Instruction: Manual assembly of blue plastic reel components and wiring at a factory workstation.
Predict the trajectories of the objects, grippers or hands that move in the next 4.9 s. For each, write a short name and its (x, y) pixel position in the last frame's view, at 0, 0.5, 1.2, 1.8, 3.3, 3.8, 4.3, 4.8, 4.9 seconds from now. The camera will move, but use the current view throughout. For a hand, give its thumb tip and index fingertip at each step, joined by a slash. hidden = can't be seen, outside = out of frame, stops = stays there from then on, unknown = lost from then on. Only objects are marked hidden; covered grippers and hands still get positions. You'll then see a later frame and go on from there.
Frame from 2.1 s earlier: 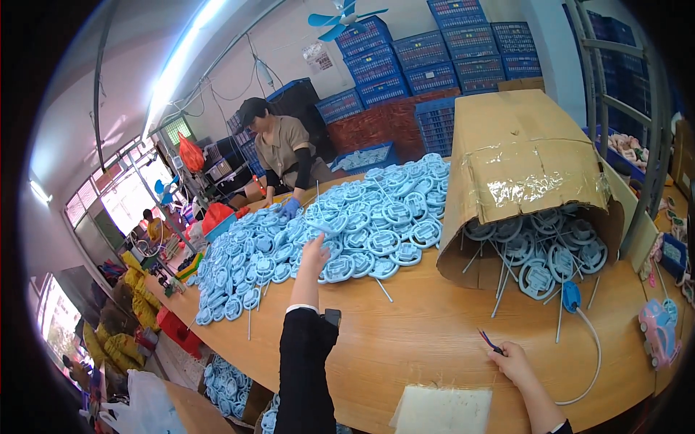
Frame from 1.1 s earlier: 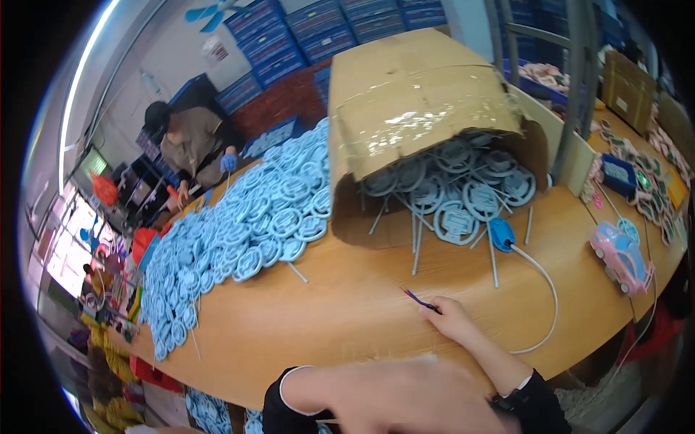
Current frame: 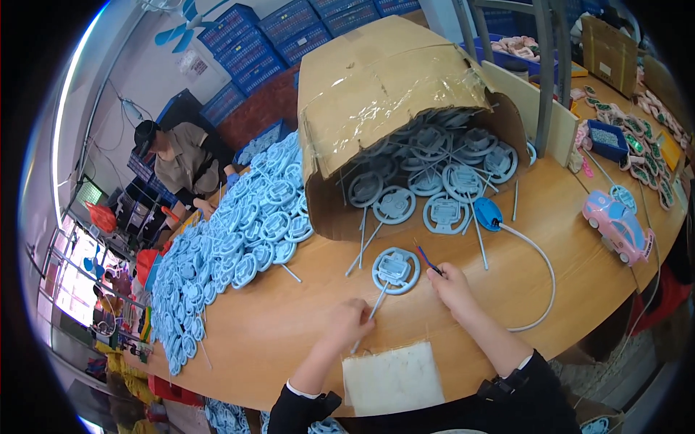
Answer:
white test cable with red and blue probe wires: (437, 270) (419, 279) (418, 294) (416, 287) (404, 309) (399, 311) (396, 309) stops
light blue plastic wheel with antenna: (395, 270) (391, 268) (396, 318) (393, 317) (386, 295) stops
left hand: (372, 315)/(363, 310) (398, 289)/(389, 283) (391, 315)/(378, 306) (385, 311)/(388, 301) (375, 280)/(382, 278) (373, 280)/(381, 280) (366, 279)/(374, 281) stops
right hand: (429, 270)/(431, 277) (417, 283)/(417, 281) (413, 297)/(408, 294) (414, 289)/(412, 294) (409, 307)/(416, 312) (404, 310)/(411, 314) (396, 310)/(403, 315) stops

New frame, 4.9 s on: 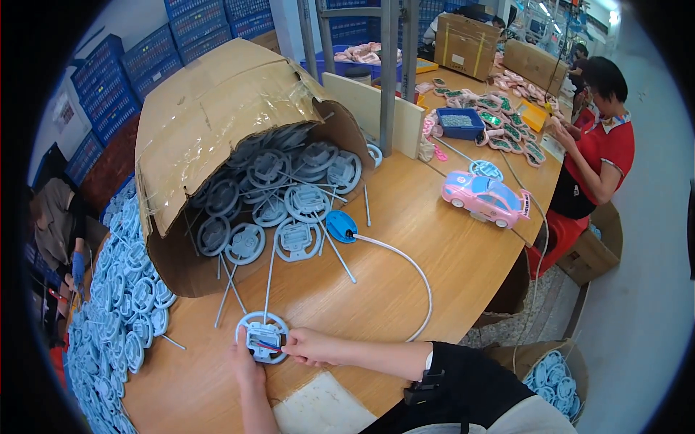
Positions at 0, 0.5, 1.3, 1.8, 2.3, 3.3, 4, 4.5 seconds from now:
left hand: (240, 328)/(250, 329) (247, 328)/(255, 327) (237, 329)/(247, 331) (263, 352)/(253, 327) (269, 356)/(257, 329) (265, 358)/(249, 331) (273, 352)/(260, 329) (273, 353)/(261, 329)

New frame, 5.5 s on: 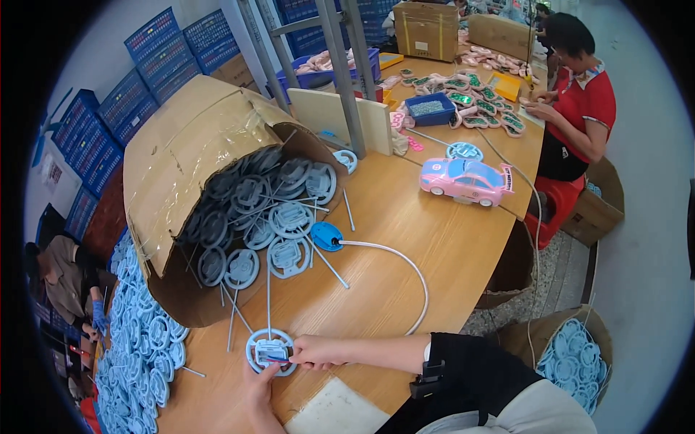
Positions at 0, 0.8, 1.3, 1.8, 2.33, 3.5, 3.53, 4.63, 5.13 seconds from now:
white test cable with red and blue probe wires: (288, 361) (294, 362) (297, 359) (301, 358) (293, 340) (294, 316) (295, 313) (296, 353) (282, 353)
light blue plastic wheel with antenna: (271, 353) (266, 364) (191, 428) (147, 351) (169, 363) stops
light blue plastic wheel with antenna: (242, 268) (242, 268) (242, 268) (242, 268) (242, 268) (256, 284) (262, 289) (278, 399) (262, 404)
left hand: (279, 366)/(261, 343) (277, 376)/(261, 358) (199, 432)/(190, 424) (171, 359)/(154, 358) (202, 370)/(181, 365) (256, 305)/(247, 294) (260, 312)/(251, 301) (317, 395)/(274, 372) (253, 406)/(259, 383)
right hand: (290, 360)/(298, 362) (299, 364)/(307, 362) (303, 364)/(307, 355) (307, 367)/(310, 355) (296, 348)/(297, 344) (296, 323)/(298, 319) (297, 320)/(299, 317) (299, 358)/(303, 352) (286, 349)/(293, 354)

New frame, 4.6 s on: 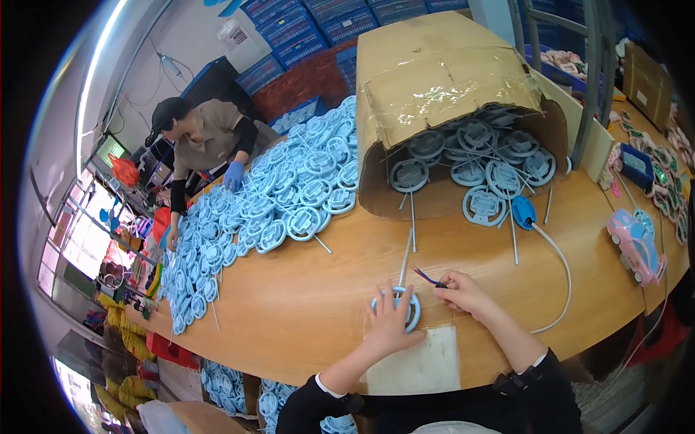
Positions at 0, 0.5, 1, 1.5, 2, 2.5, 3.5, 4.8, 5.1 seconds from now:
white test cable with red and blue probe wires: (439, 284) (437, 275) (430, 293) (433, 293) (433, 293) (423, 292) (430, 296) stops
light blue plastic wheel with antenna: (395, 309) (385, 304) (412, 272) stops
left hand: (420, 329)/(405, 286) (370, 300)/(388, 286) (394, 260)/(404, 263) (399, 264)/(409, 270) (400, 264)/(407, 266) (395, 264)/(403, 266) (397, 265)/(406, 268) (413, 289)/(409, 265) (413, 289)/(409, 267)
right hand: (438, 290)/(443, 287) (444, 275)/(444, 282) (436, 290)/(438, 299) (440, 290)/(440, 301) (436, 290)/(436, 300) (427, 291)/(428, 302) (435, 293)/(434, 303) stops

